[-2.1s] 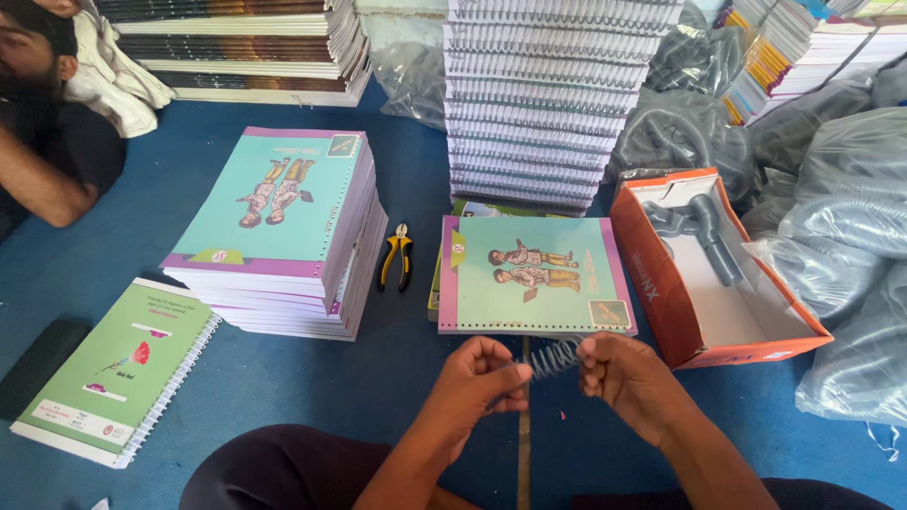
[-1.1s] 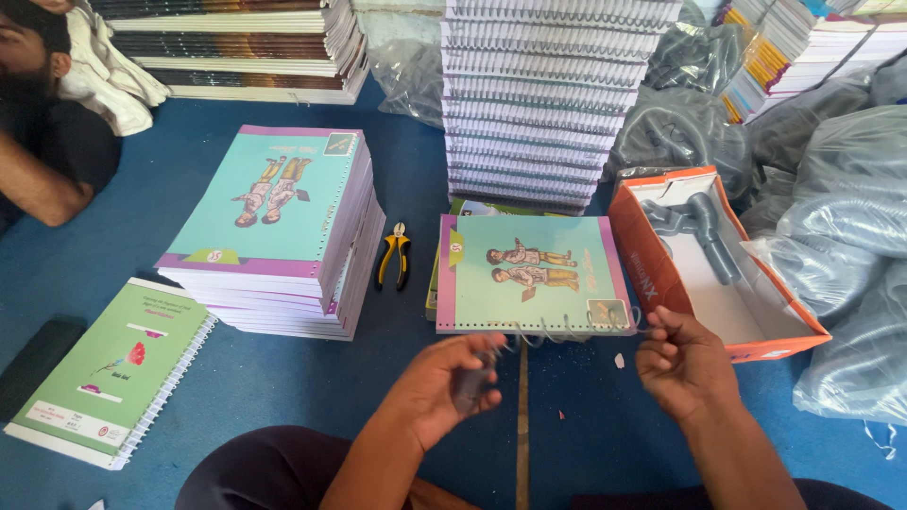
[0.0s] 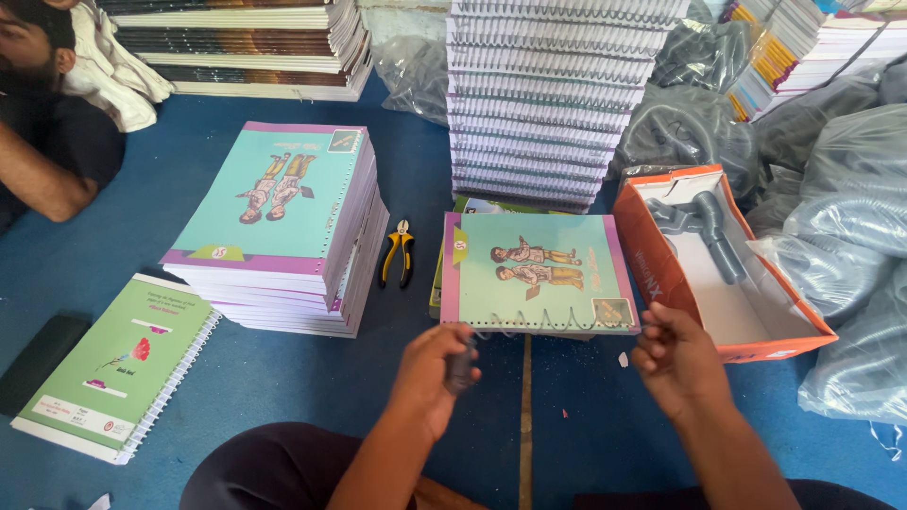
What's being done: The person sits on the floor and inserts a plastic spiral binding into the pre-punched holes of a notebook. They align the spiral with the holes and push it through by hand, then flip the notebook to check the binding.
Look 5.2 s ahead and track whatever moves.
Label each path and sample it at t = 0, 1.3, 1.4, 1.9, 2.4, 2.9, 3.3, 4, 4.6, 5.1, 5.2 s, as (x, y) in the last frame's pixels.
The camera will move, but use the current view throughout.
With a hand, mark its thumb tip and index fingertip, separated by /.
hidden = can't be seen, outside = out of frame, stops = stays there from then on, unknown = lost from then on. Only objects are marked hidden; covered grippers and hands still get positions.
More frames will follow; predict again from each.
grey plastic spiral binding coil: (517, 326) (535, 350) (536, 352) (541, 351) (543, 349) (544, 344) (551, 340) (543, 321) (546, 324) (557, 335) (559, 335)
left hand: (462, 342)/(470, 332) (523, 352)/(540, 351) (525, 353)/(543, 352) (531, 357)/(548, 348) (536, 357)/(551, 347) (539, 360)/(551, 343) (556, 367)/(554, 339) (496, 356)/(495, 330) (503, 348)/(515, 336) (539, 360)/(550, 355) (538, 359)/(549, 354)
right hand: (657, 305)/(654, 319) (549, 373)/(536, 339) (550, 371)/(547, 332) (551, 372)/(544, 341) (551, 366)/(551, 344) (556, 360)/(560, 345) (570, 346)/(572, 336) (660, 304)/(658, 320) (635, 316)/(629, 323) (585, 334)/(580, 318) (586, 333)/(583, 322)

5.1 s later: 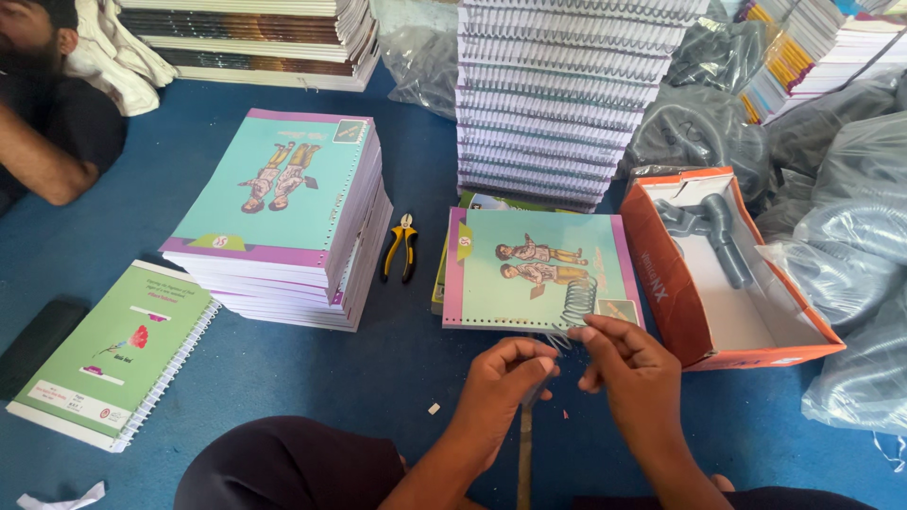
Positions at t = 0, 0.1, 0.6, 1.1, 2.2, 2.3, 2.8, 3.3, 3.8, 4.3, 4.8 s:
grey plastic spiral binding coil: (563, 334) (565, 335) (558, 339) (561, 351) (552, 299) (553, 299) (553, 303) (567, 334) (565, 335) (568, 347) (593, 339)
left hand: (544, 359)/(556, 354) (543, 359)/(554, 354) (555, 366)/(553, 355) (565, 380)/(540, 328) (444, 303)/(429, 296) (435, 301)/(418, 294) (458, 315)/(445, 310) (544, 366)/(544, 360) (546, 366)/(538, 359) (565, 379)/(536, 331) (536, 381)/(548, 360)
right hand: (591, 334)/(587, 318) (593, 334)/(589, 322) (561, 370)/(552, 346) (582, 353)/(584, 343) (703, 310)/(702, 317) (713, 308)/(720, 322) (685, 312)/(686, 325) (596, 334)/(596, 330) (547, 375)/(542, 352) (587, 345)/(589, 340) (649, 311)/(649, 321)

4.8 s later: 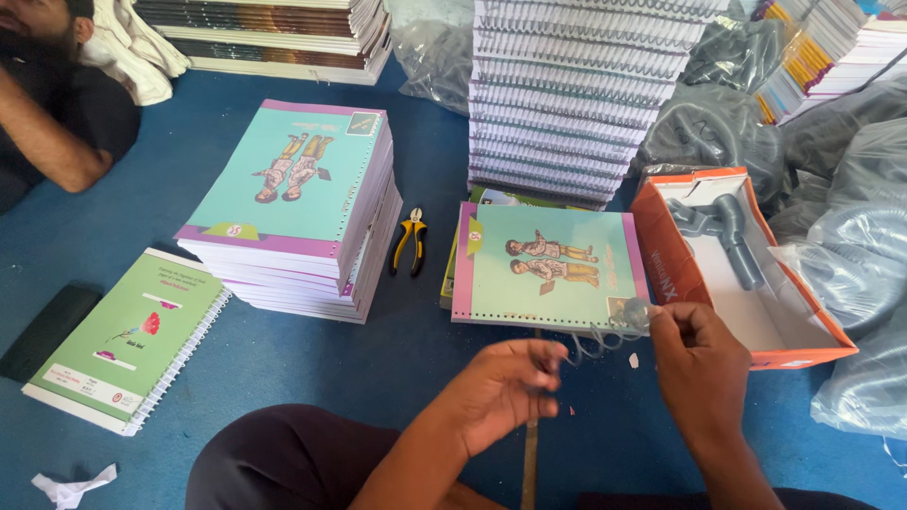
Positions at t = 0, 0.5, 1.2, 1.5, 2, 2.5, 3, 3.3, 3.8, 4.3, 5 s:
grey plastic spiral binding coil: (602, 337) (603, 298) (590, 322) (569, 334) (567, 330) (580, 332) (590, 317) (591, 299) (600, 298) (593, 311) (561, 332)
left hand: (544, 378)/(557, 357) (435, 320)/(419, 302) (527, 347)/(530, 344) (544, 366)/(539, 353) (558, 373)/(549, 351) (571, 378)/(555, 367) (492, 308)/(506, 325) (400, 272)/(407, 289) (329, 281)/(343, 286) (473, 311)/(481, 322) (536, 343)/(541, 338)
right hand: (659, 310)/(659, 321) (717, 311)/(717, 319) (628, 321)/(623, 332) (595, 340)/(593, 330) (562, 365)/(567, 355) (582, 350)/(590, 354) (657, 319)/(652, 331) (695, 310)/(693, 319) (738, 314)/(733, 318) (650, 323)/(650, 338) (546, 374)/(545, 368)

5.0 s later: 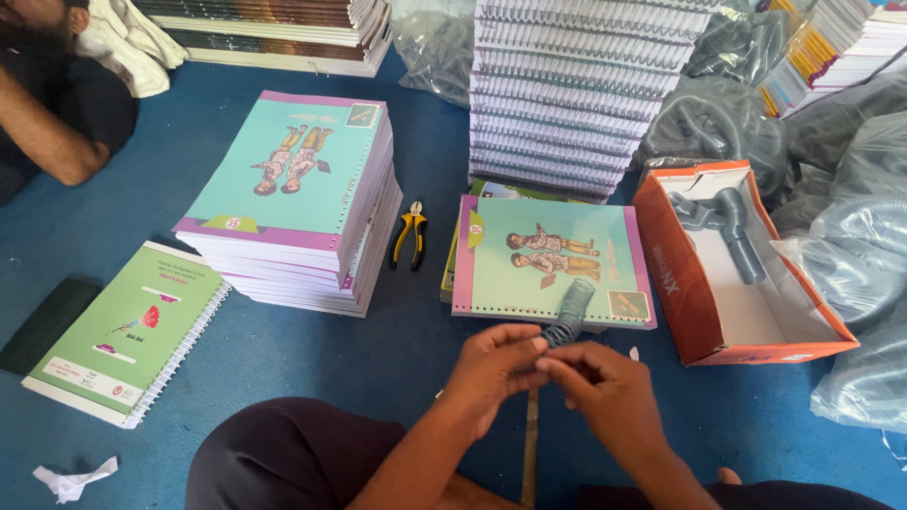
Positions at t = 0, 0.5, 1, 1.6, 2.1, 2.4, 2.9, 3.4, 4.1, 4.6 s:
grey plastic spiral binding coil: (564, 326) (564, 351) (535, 354) (440, 370) (454, 325) (437, 328) (427, 328) (425, 333) (421, 338) (431, 328)
left hand: (539, 338)/(543, 332) (539, 372)/(545, 344) (522, 371)/(499, 329) (487, 334)/(476, 353) (458, 323)/(454, 322) (446, 310)/(447, 324) (453, 309)/(448, 314) (456, 302)/(453, 323) (460, 301)/(454, 323) (457, 297)/(459, 313)
right hand: (549, 368)/(548, 362) (591, 329)/(580, 343) (530, 367)/(530, 350) (479, 356)/(479, 335) (474, 343)/(472, 337) (458, 334)/(453, 332) (456, 324)/(453, 327) (457, 319)/(455, 325) (457, 320)/(454, 328) (462, 314)/(455, 320)

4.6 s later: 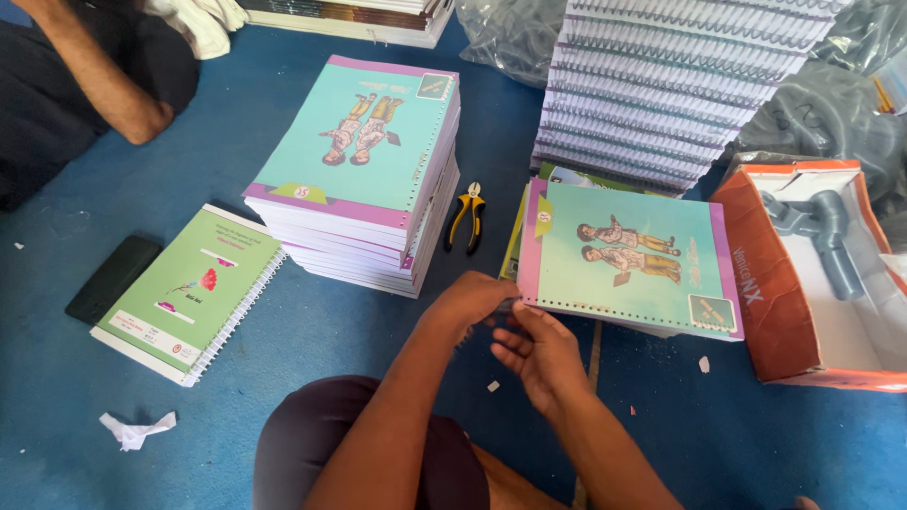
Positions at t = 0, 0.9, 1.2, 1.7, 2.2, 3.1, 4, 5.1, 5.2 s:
grey plastic spiral binding coil: (488, 317) (502, 310) (504, 306) (503, 307) (505, 306) (495, 310) (477, 327) (502, 311) (505, 308)
left hand: (517, 287)/(515, 304) (519, 287)/(512, 301) (518, 284)/(515, 301) (518, 282)/(512, 297) (519, 282)/(511, 301) (517, 296)/(505, 290) (513, 308)/(505, 301) (518, 291)/(515, 307) (520, 288)/(518, 304)

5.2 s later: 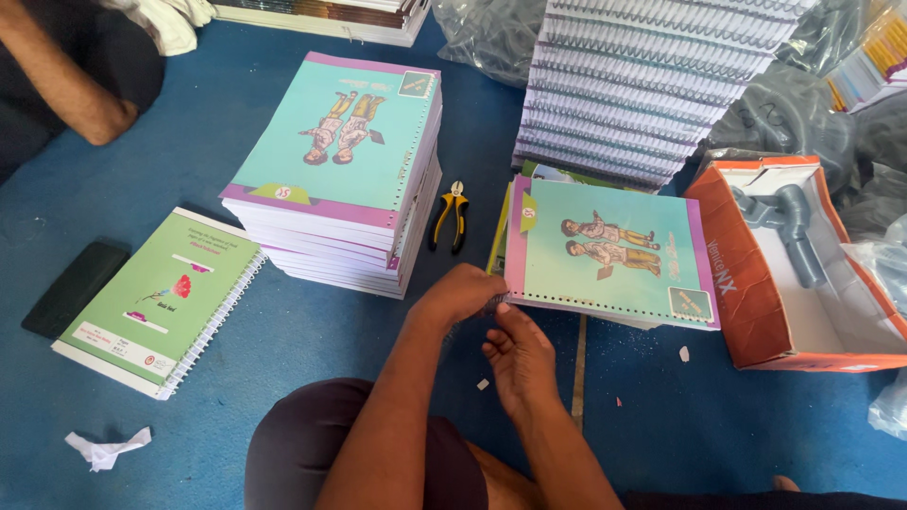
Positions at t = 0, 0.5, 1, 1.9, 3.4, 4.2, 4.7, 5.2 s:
right hand: (504, 308)/(502, 310) (501, 297)/(499, 310) (507, 291)/(496, 308) (519, 289)/(500, 302) (532, 282)/(505, 305) (535, 292)/(524, 306) stops

